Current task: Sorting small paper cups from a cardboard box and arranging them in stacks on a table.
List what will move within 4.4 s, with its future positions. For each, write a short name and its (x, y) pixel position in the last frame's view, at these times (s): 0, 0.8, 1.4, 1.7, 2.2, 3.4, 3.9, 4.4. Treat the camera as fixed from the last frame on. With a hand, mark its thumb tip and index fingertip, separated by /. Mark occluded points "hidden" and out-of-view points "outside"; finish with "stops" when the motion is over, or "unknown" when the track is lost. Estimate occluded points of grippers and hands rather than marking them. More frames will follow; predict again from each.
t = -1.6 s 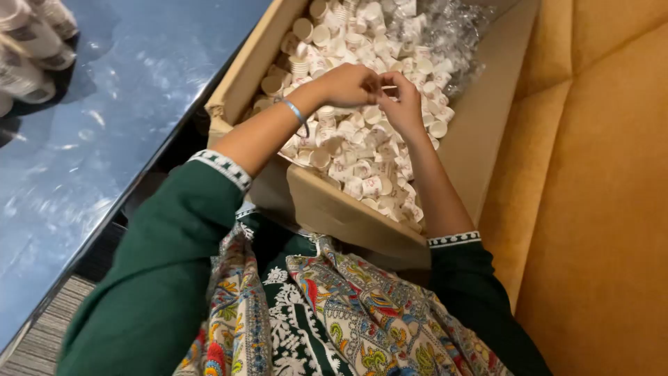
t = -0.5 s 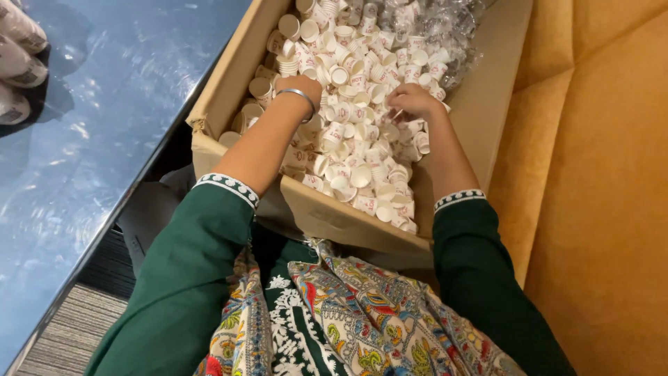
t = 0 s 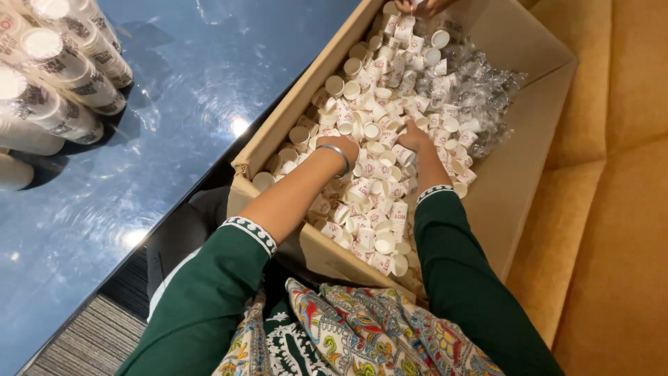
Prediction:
stack of white paper cups: hidden hidden (365, 118) (357, 115) (373, 132) (332, 119) (341, 121) (347, 131)
small white paper cup: hidden (386, 156) (379, 119) hidden hidden hidden hidden hidden
small white paper cup: hidden hidden (346, 195) (344, 195) (387, 144) hidden hidden hidden
small white paper cup: hidden hidden hidden hidden hidden (332, 179) (351, 165) (374, 136)
left hand: (341, 165)/(347, 158) (341, 117)/(340, 109) (370, 111)/(365, 106) (369, 122)/(359, 110) (376, 140)/(372, 126) (342, 131)/(335, 111) (352, 124)/(348, 113) (357, 134)/(350, 122)
right hand: (394, 141)/(402, 126) (375, 165)/(379, 146) (382, 131)/(390, 119) (346, 198)/(339, 185) (397, 143)/(397, 139) (337, 175)/(336, 170) (355, 159)/(359, 156) (381, 134)/(389, 137)

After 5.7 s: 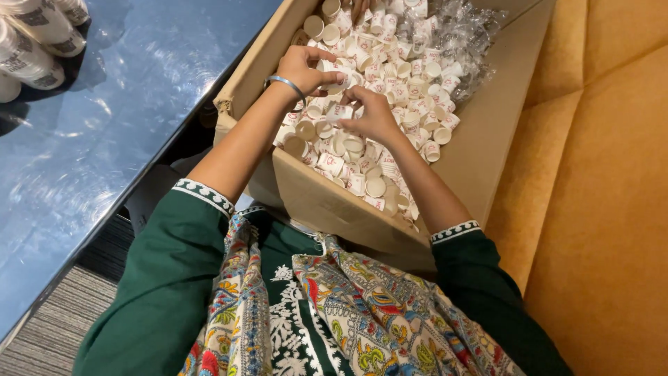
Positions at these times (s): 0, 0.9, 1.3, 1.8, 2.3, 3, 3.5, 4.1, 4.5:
stack of white paper cups: (333, 75) (347, 87) (340, 68) (337, 75) (335, 84) (338, 82) (335, 82) (335, 87) (326, 91)
small white paper cup: (339, 114) (364, 88) hidden hidden hidden hidden hidden hidden hidden
small white paper cup: hidden hidden hidden hidden hidden hidden (360, 92) (358, 82) (343, 94)
left hand: (343, 77)/(334, 63) (351, 87)/(355, 78) (342, 64)/(338, 58) (324, 61)/(325, 60) (340, 51)/(338, 66) (342, 62)/(335, 67) (337, 63)/(329, 68) (326, 67)/(328, 72) (337, 95)/(321, 94)
right hand: (341, 123)/(345, 104) (359, 100)/(366, 78) (323, 121)/(331, 95) (364, 73)/(369, 70) (361, 74)/(346, 71) (331, 124)/(328, 106) (355, 98)/(362, 78) (355, 94)/(364, 72) (345, 107)/(351, 85)

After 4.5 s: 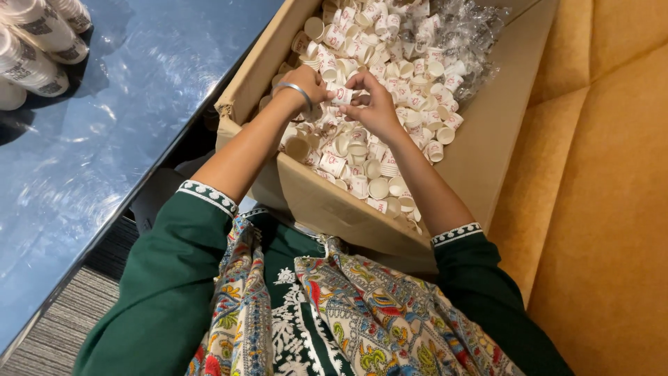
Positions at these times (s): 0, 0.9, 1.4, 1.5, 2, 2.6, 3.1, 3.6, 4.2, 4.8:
stack of white paper cups: (324, 94) (316, 82) (327, 86) (328, 84) (334, 81) (345, 76) (345, 76) (345, 75) (346, 76) (327, 68)
small white paper cup: hidden hidden (352, 99) (360, 87) (353, 75) hidden hidden hidden hidden hidden
left hand: (335, 97)/(319, 97) (318, 68)/(308, 74) (315, 55)/(325, 74) (314, 55)/(328, 73) (317, 46)/(333, 67) (331, 58)/(344, 68) (332, 58)/(340, 63) (331, 57)/(341, 61) (332, 60)/(339, 64) (320, 50)/(319, 57)
right hand: (342, 109)/(348, 87) (316, 133)/(313, 122) (341, 116)/(340, 82) (345, 97)/(353, 69) (354, 77)/(360, 58) (363, 72)/(366, 53) (346, 86)/(366, 53) (342, 90)/(366, 52) (336, 96)/(365, 52) (335, 104)/(334, 77)

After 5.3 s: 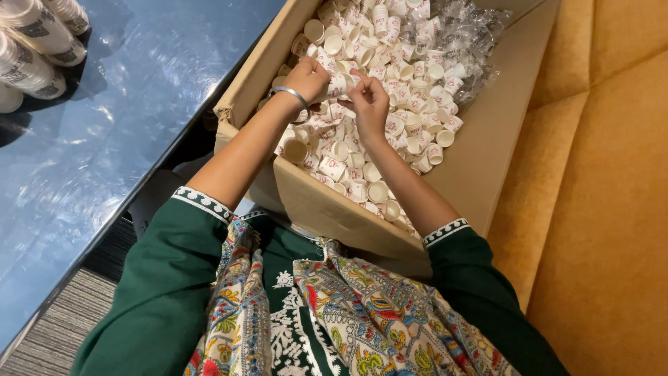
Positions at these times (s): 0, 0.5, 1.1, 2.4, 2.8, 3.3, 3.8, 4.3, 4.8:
stack of white paper cups: (333, 84) (323, 63) (329, 73) (325, 78) (329, 79) (326, 73) (324, 73) (329, 68) (333, 79)
small white paper cup: hidden hidden hidden (348, 98) (351, 78) hidden hidden hidden hidden
small white paper cup: hidden hidden hidden hidden hidden hidden (348, 89) (344, 66) hidden
left hand: (326, 74)/(322, 74) (330, 53)/(319, 56) (341, 65)/(331, 69) (331, 76)/(328, 74) (336, 77)/(332, 72) (338, 71)/(324, 63) (333, 63)/(321, 64) (333, 54)/(321, 56) (345, 79)/(334, 72)
right hand: (350, 87)/(355, 91) (321, 113)/(319, 96) (345, 106)/(345, 100) (339, 106)/(347, 98) (348, 90)/(354, 65) (336, 104)/(340, 81) (339, 91)/(346, 92) (350, 68)/(350, 63) (375, 114)/(374, 111)

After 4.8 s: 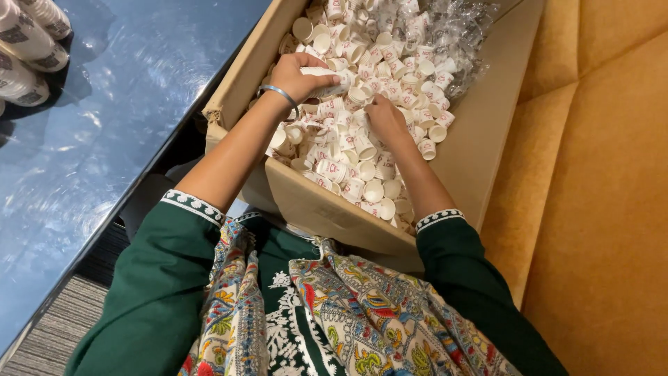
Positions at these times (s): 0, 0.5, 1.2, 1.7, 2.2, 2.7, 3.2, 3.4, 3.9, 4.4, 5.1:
stack of white paper cups: (326, 80) (325, 83) (326, 80) (325, 79) (326, 81) (329, 87) (321, 67) (324, 67) (327, 76) (328, 78) (329, 72)
small white paper cup: hidden (357, 119) (357, 77) hidden hidden hidden hidden hidden hidden hidden hidden
small white paper cup: hidden hidden hidden hidden (336, 123) (341, 112) (346, 72) hidden hidden hidden hidden
left hand: (337, 80)/(326, 74) (339, 84)/(326, 77) (339, 77)/(330, 73) (338, 78)/(328, 74) (342, 82)/(330, 77) (342, 90)/(331, 83) (337, 65)/(323, 60) (335, 69)/(319, 57) (337, 76)/(325, 71) (341, 76)/(331, 71) (337, 74)/(324, 75)
right hand: (368, 114)/(367, 112) (359, 112)/(370, 110) (350, 86)/(358, 57) (348, 111)/(352, 105) (343, 120)/(346, 114) (341, 115)/(350, 116) (354, 73)/(356, 78) (365, 76)/(362, 63) (335, 124)/(340, 118) (350, 68)/(340, 48) (359, 70)/(360, 49)

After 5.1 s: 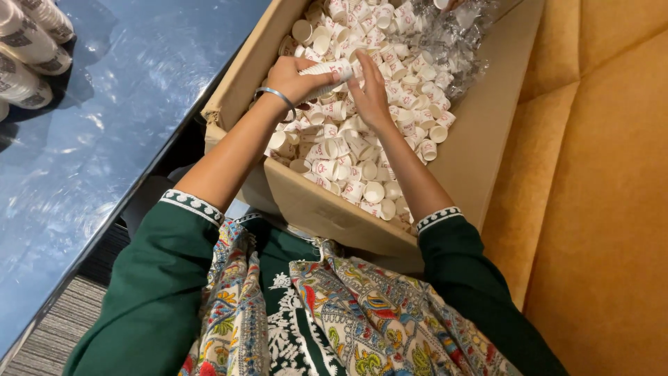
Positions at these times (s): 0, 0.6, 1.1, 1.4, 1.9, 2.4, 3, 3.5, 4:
stack of white paper cups: (328, 76) (330, 82) (332, 83) (331, 84) (328, 80) (323, 57) (327, 72) (342, 102) (339, 102)
small white paper cup: hidden hidden hidden hidden hidden hidden (340, 109) (360, 66) (354, 68)
left hand: (335, 78)/(323, 79) (339, 87)/(322, 81) (342, 90)/(325, 84) (342, 91)/(326, 85) (336, 86)/(321, 82) (333, 63)/(318, 53) (337, 74)/(327, 72) (349, 104)/(342, 103) (346, 82)/(352, 92)
right hand: (358, 74)/(359, 52) (335, 125)/(335, 101) (334, 121)/(343, 114) (340, 121)/(342, 114) (343, 107)/(345, 101) (292, 132)/(291, 129) (342, 99)/(352, 86) (375, 61)/(372, 61) (384, 62)/(355, 60)

